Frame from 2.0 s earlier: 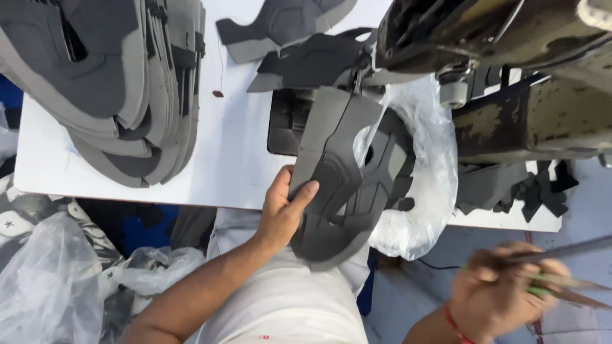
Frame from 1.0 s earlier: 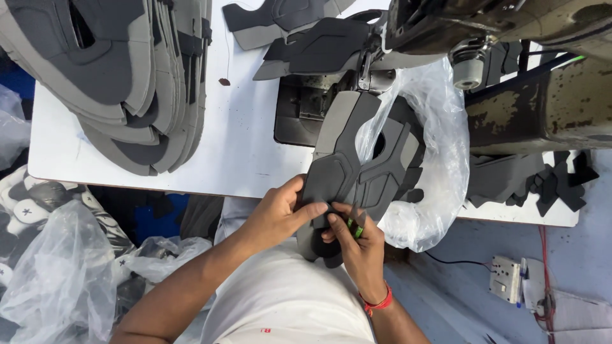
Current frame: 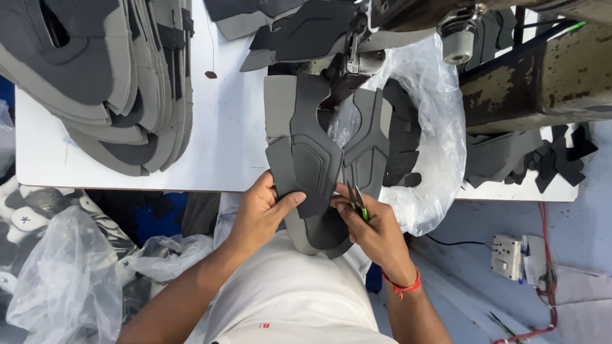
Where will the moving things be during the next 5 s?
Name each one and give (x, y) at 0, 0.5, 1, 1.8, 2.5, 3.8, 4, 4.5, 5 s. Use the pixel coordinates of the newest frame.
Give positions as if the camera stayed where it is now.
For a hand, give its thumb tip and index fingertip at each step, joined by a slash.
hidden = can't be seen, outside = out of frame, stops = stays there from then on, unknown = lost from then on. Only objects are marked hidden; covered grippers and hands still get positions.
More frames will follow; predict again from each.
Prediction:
grey and black shoe upper: (325, 164) (322, 164) (324, 164) (342, 166) (342, 163) (334, 163) stops
green-handled thread snips: (357, 201) (355, 200) (358, 202) (412, 206) (417, 205) (381, 204) (375, 206) stops
black embossed side panel: (304, 175) (304, 171) (306, 173) (295, 163) (296, 161) (316, 175) (320, 179) (328, 177) (324, 173)
left hand: (300, 196)/(297, 179) (303, 195)/(297, 177) (304, 199)/(301, 185) (316, 195)/(314, 192) (317, 196)/(314, 195) (327, 205)/(328, 194) (329, 210)/(330, 198) (308, 192)/(310, 171) (313, 197)/(311, 172)
right hand: (345, 207)/(336, 187) (337, 204)/(329, 188) (331, 205)/(333, 192) (377, 199)/(382, 191) (381, 197)/(387, 184) (357, 202)/(358, 183) (345, 207)/(350, 189) stops

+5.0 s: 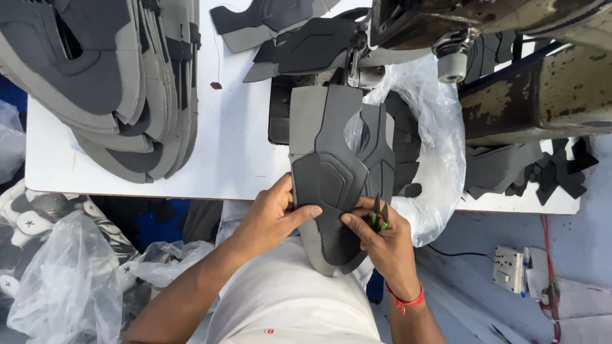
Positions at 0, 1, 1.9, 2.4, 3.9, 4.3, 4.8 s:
grey and black shoe upper: (339, 177) (357, 178) (352, 162) (356, 155) (360, 152) (353, 162) (346, 173)
green-handled thread snips: (378, 218) (428, 220) (438, 211) (448, 200) (453, 208) (397, 212) (390, 218)
black embossed side panel: (328, 185) (316, 178) (299, 162) (306, 153) (326, 159) (330, 176) (332, 184)
left hand: (317, 209)/(316, 185) (334, 216)/(332, 204) (326, 199)/(319, 187) (333, 194)/(326, 181) (347, 195)/(341, 181) (346, 211)/(345, 194) (345, 222)/(345, 205)
right hand: (347, 218)/(352, 202) (398, 211)/(412, 187) (396, 205)/(405, 180) (410, 194)/(420, 165) (423, 191)/(444, 170) (369, 209)/(370, 186) (357, 216)/(363, 199)

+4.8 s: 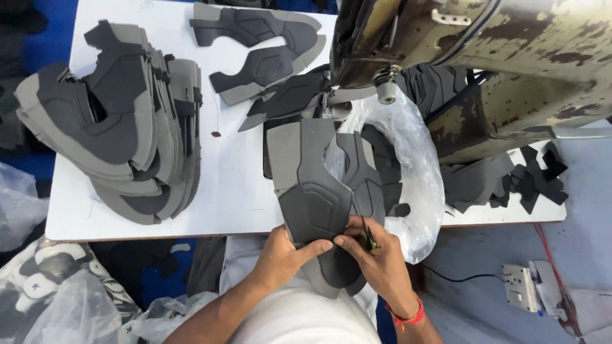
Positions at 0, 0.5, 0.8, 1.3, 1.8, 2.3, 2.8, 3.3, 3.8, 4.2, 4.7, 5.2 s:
grey and black shoe upper: (325, 201) (330, 209) (329, 209) (328, 213) (328, 214) (330, 213) (334, 200) (341, 186) (338, 177) (330, 157) (332, 142) (328, 137)
green-handled thread snips: (369, 238) (377, 245) (375, 245) (372, 247) (372, 247) (370, 246) (378, 239) (388, 223) (386, 209) (373, 192) (375, 168) (373, 161)
black embossed side panel: (315, 212) (326, 221) (323, 220) (322, 222) (320, 225) (323, 227) (331, 211) (338, 194) (337, 181) (330, 157) (331, 143) (327, 138)
left hand: (329, 244)/(328, 230) (301, 223)/(297, 192) (299, 210)/(297, 203) (298, 209)/(296, 212) (297, 211)/(294, 216) (303, 212)/(305, 206) (309, 190)/(311, 189) (317, 169)/(307, 177) (318, 157)/(316, 160) (314, 132)/(303, 141) (314, 122)/(307, 121) (308, 145)/(299, 139)
right hand: (339, 239)/(344, 223) (346, 248)/(351, 232) (345, 249)/(348, 234) (342, 251)/(347, 237) (341, 253)/(346, 241) (341, 250)/(348, 233) (350, 242)/(358, 227) (359, 227)/(367, 212) (357, 214)/(365, 199) (343, 195)/(355, 181) (346, 176)/(358, 162) (343, 169)/(355, 155)

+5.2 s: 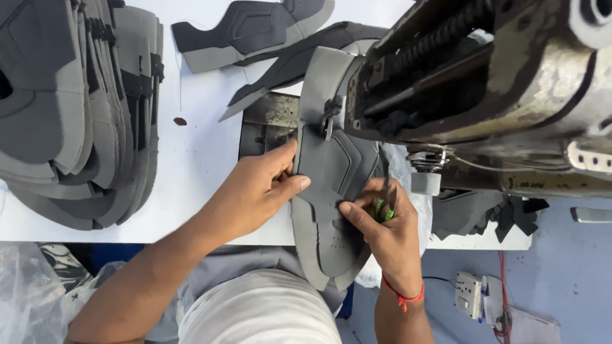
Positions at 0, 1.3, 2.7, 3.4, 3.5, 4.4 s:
grey and black shoe upper: (337, 167) (315, 159) (305, 157) (316, 151) (319, 149) (316, 123)
green-handled thread snips: (385, 205) (376, 178) (388, 164) (347, 210) (365, 213) hidden
black embossed side panel: (335, 167) (324, 140) (325, 109) (332, 93) (334, 86) (299, 94)
left hand: (309, 181)/(298, 166) (327, 113)/(327, 107) (319, 147)/(343, 97) (327, 128)/(341, 91) (327, 122)/(338, 92) (311, 144)/(304, 112)
right hand: (346, 206)/(364, 191) (335, 168)/(347, 180) (358, 146)/(362, 146) (344, 197)/(338, 206) (349, 198)/(349, 211) (372, 161)/(376, 168)

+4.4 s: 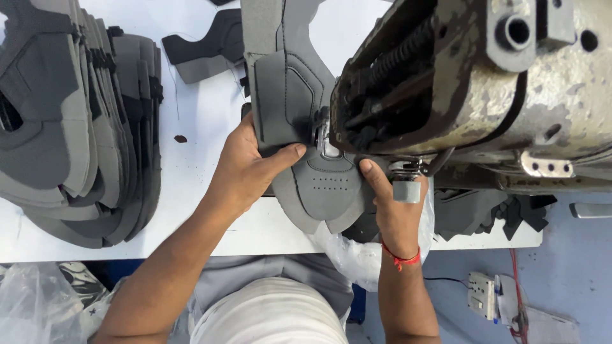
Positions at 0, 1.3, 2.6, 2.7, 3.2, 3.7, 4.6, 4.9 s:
grey and black shoe upper: (306, 129) (293, 122) (258, 163) (258, 163) (258, 163) (258, 163) (286, 127) (289, 110)
green-handled thread snips: hidden hidden (327, 207) (270, 185) (196, 170) (383, 225) (382, 189) (389, 161)
black embossed side panel: (289, 100) (270, 108) (246, 124) (246, 124) (246, 124) (246, 124) (278, 127) (281, 109)
grey and black shoe upper: (299, 61) (299, 61) (110, 2) (107, 28) (183, 5) (238, 15) stops
left hand: (302, 150)/(294, 118) (305, 150)/(281, 118) outside outside outside (299, 234)/(281, 240) (307, 145)/(309, 156) (309, 127)/(313, 142)
right hand: (365, 162)/(371, 170) (373, 153)/(390, 137) (293, 209)/(319, 187) (244, 191)/(274, 166) (189, 177)/(221, 180) (357, 212)/(369, 197) (359, 168)/(368, 145) (370, 144)/(366, 142)

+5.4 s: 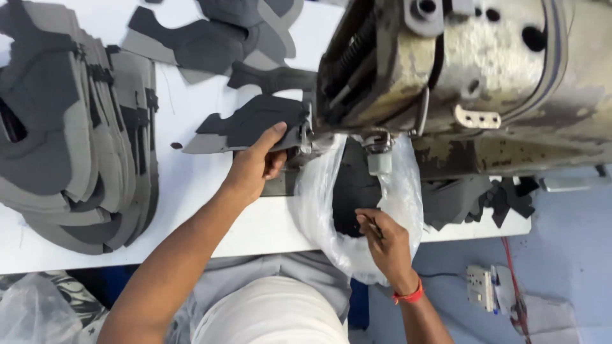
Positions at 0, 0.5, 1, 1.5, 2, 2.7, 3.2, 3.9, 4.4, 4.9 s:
green-handled thread snips: (375, 229) (373, 190) (340, 188) (388, 191) (379, 221) (361, 217) (354, 278) (350, 261) (319, 277) (298, 282)
black zigzag strip: hidden hidden hidden hidden hidden hidden (293, 196) (305, 239) (282, 250) (260, 264)
grey and black shoe upper: (40, 129) (40, 129) (40, 129) (40, 129) (40, 129) (40, 129) (40, 129) (40, 129) (12, 145) outside
left hand: (278, 128)/(282, 150) (236, 211)/(239, 216) (321, 218)/(299, 187) (316, 219)/(307, 185) (318, 218)/(308, 183) (302, 229)/(301, 207) (295, 219)/(302, 213) (131, 186)/(106, 178) outside outside
right hand: (365, 218)/(361, 209) (355, 189)/(369, 179) (329, 200)/(348, 173) (358, 198)/(373, 180) (388, 223)/(381, 215) (350, 213)/(361, 208) (332, 282)/(338, 278) (322, 258)/(321, 246) (291, 280)/(296, 260) (280, 285)/(276, 278)

